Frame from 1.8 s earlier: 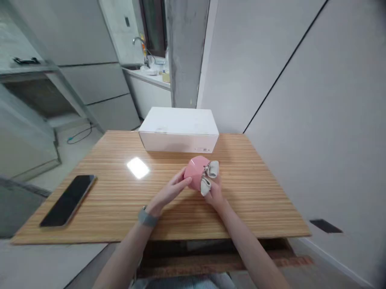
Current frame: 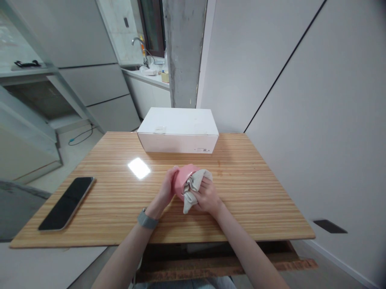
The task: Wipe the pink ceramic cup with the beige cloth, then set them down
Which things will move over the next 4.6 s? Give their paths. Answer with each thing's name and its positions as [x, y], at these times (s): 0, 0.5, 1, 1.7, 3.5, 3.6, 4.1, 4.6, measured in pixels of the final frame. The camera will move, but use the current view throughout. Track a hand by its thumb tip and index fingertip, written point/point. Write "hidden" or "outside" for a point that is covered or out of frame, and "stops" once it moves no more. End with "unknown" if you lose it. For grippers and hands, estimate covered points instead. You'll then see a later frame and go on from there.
pink ceramic cup: [184, 181] [192, 176] [184, 184] [195, 176] [187, 183] [190, 181] [191, 181] [195, 179]
beige cloth: [195, 187] [203, 183] [196, 195] [207, 184] [198, 193] [200, 191] stops
left hand: [180, 167]/[187, 172] [189, 175]/[193, 168] [177, 168]/[187, 174] [184, 174]/[190, 172] unknown
right hand: [189, 198]/[185, 192] [198, 192]/[193, 191] [190, 202]/[187, 201] [200, 193]/[195, 190] [192, 201]/[190, 198] [194, 200]/[191, 198] [196, 198]/[193, 194] [198, 197]/[194, 195]

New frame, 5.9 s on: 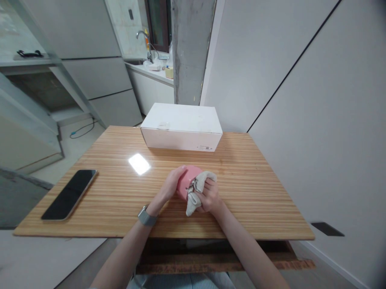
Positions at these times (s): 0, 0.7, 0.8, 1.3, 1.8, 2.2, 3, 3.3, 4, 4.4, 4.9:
pink ceramic cup: [188, 181] [193, 175] [190, 177] [191, 170] [187, 165] [194, 181] [198, 183] [194, 172] [196, 181] [193, 171] [196, 181]
beige cloth: [198, 189] [204, 182] [199, 186] [205, 170] [220, 159] [207, 166] [207, 167] [207, 164] [204, 167] stops
left hand: [186, 166]/[190, 173] [190, 168]/[195, 171] [190, 167]/[195, 170] [199, 179]/[193, 168] [175, 158]/[183, 158] [183, 163]/[195, 167] [187, 167]/[202, 174] [186, 163]/[192, 160] [188, 164]/[194, 166] [186, 161]/[194, 158] [190, 165]/[196, 166]
right hand: [194, 198]/[189, 193] [197, 192]/[194, 190] [193, 195]/[189, 191] [203, 172]/[197, 174] [226, 159]/[222, 155] [206, 166]/[198, 164] [210, 163]/[204, 163] [208, 165]/[205, 161] [207, 168]/[204, 164] [206, 173]/[204, 165] [208, 169]/[204, 165]

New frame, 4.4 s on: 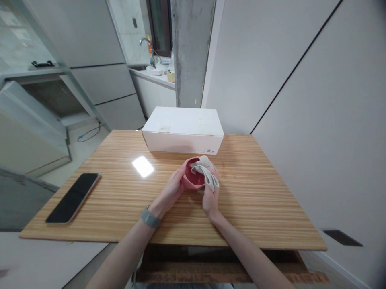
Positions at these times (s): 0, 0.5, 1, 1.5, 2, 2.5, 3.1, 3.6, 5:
pink ceramic cup: [194, 174] [197, 185] [198, 175] [197, 184] [198, 176] [194, 184] [199, 182] [190, 170] [195, 185]
left hand: [185, 164]/[194, 161] [191, 169]/[197, 169] [189, 169]/[195, 168] [188, 168]/[195, 168] [191, 172]/[195, 170] [185, 167]/[193, 169] [190, 171]/[197, 172] [187, 169]/[191, 164] [186, 168]/[194, 170]
right hand: [206, 177]/[204, 169] [208, 172]/[205, 169] [212, 173]/[209, 166] [209, 172]/[204, 167] [212, 171]/[208, 164] [206, 172]/[202, 168] [212, 171]/[208, 164] [205, 176]/[202, 168] [210, 169]/[205, 167]

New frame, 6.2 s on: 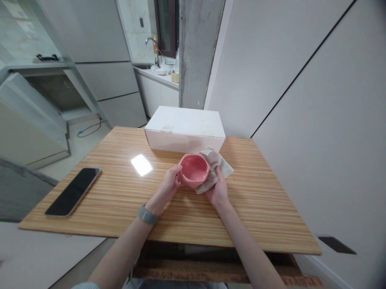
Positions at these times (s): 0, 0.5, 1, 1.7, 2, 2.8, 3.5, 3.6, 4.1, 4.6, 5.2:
pink ceramic cup: [194, 170] [198, 170] [199, 176] [203, 178] [198, 173] [197, 178] [201, 176] [199, 174] [192, 169] [193, 172] [235, 173]
beige cloth: [214, 168] [201, 191] [214, 164] [211, 161] [201, 196] [215, 170] [202, 199] [198, 199] [209, 186] [255, 210] [262, 211]
left hand: [182, 166]/[188, 164] [191, 173]/[187, 156] [205, 192]/[192, 159] [207, 195]/[196, 164] [204, 190]/[188, 157] [204, 192]/[195, 161] [206, 193]/[193, 161] [206, 192]/[191, 160] [200, 182]/[183, 156] [197, 182]/[185, 160] [242, 185]/[232, 160]
right hand: [215, 166]/[207, 162] [208, 168]/[195, 166] [219, 165]/[204, 163] [216, 169]/[206, 166] [202, 172]/[197, 170] [216, 168]/[210, 161] [208, 170]/[198, 167] [204, 170]/[194, 170] [215, 172]/[203, 171] [268, 189]/[251, 199] [268, 198]/[269, 189]

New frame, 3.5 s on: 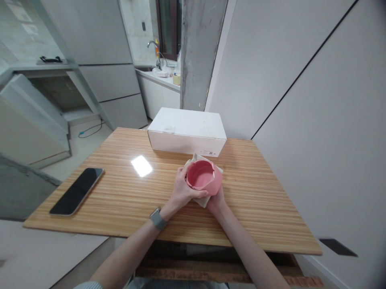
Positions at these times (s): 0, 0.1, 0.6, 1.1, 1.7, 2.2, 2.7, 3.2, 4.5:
pink ceramic cup: [203, 177] [202, 174] [195, 169] [195, 172] [236, 172] [257, 171] stops
beige cloth: [204, 199] [201, 199] [212, 186] [256, 209] [262, 210] [268, 211] [269, 211] [274, 211] [274, 211]
left hand: [208, 193]/[195, 162] [208, 192]/[194, 161] [202, 183]/[186, 157] [199, 182]/[188, 161] [244, 185]/[233, 161] [266, 183]/[256, 163] [269, 181]/[249, 158] [198, 194]/[197, 198] [189, 203]/[187, 209]
right hand: [210, 170]/[200, 168] [206, 171]/[196, 170] [216, 173]/[205, 172] [269, 189]/[252, 200] [269, 199]/[270, 190] [275, 198]/[272, 190] [280, 198]/[281, 190] [217, 202]/[214, 206] [203, 208]/[202, 216]

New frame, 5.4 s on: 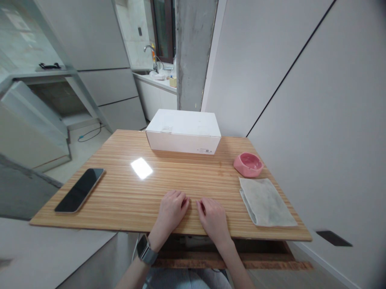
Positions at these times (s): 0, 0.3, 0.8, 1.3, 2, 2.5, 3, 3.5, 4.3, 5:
pink ceramic cup: [249, 165] [249, 165] [249, 165] [249, 165] [249, 165] [251, 166] [199, 161] [152, 157] stops
beige cloth: [266, 201] [266, 201] [266, 201] [266, 201] [266, 201] [266, 201] [266, 201] [266, 201] [216, 200] [131, 197]
left hand: [186, 199]/[184, 205] [186, 198]/[184, 205] [186, 198]/[184, 205] [187, 198]/[184, 205] [260, 181]/[251, 159] [261, 171]/[246, 154] unknown
right hand: [199, 202]/[200, 210] [199, 202]/[200, 210] [199, 202]/[200, 210] [199, 202]/[200, 210] [204, 210]/[202, 213] [206, 212]/[203, 213] [202, 205]/[202, 215] [228, 209]/[230, 208] [212, 213]/[209, 203] [220, 205]/[218, 205]

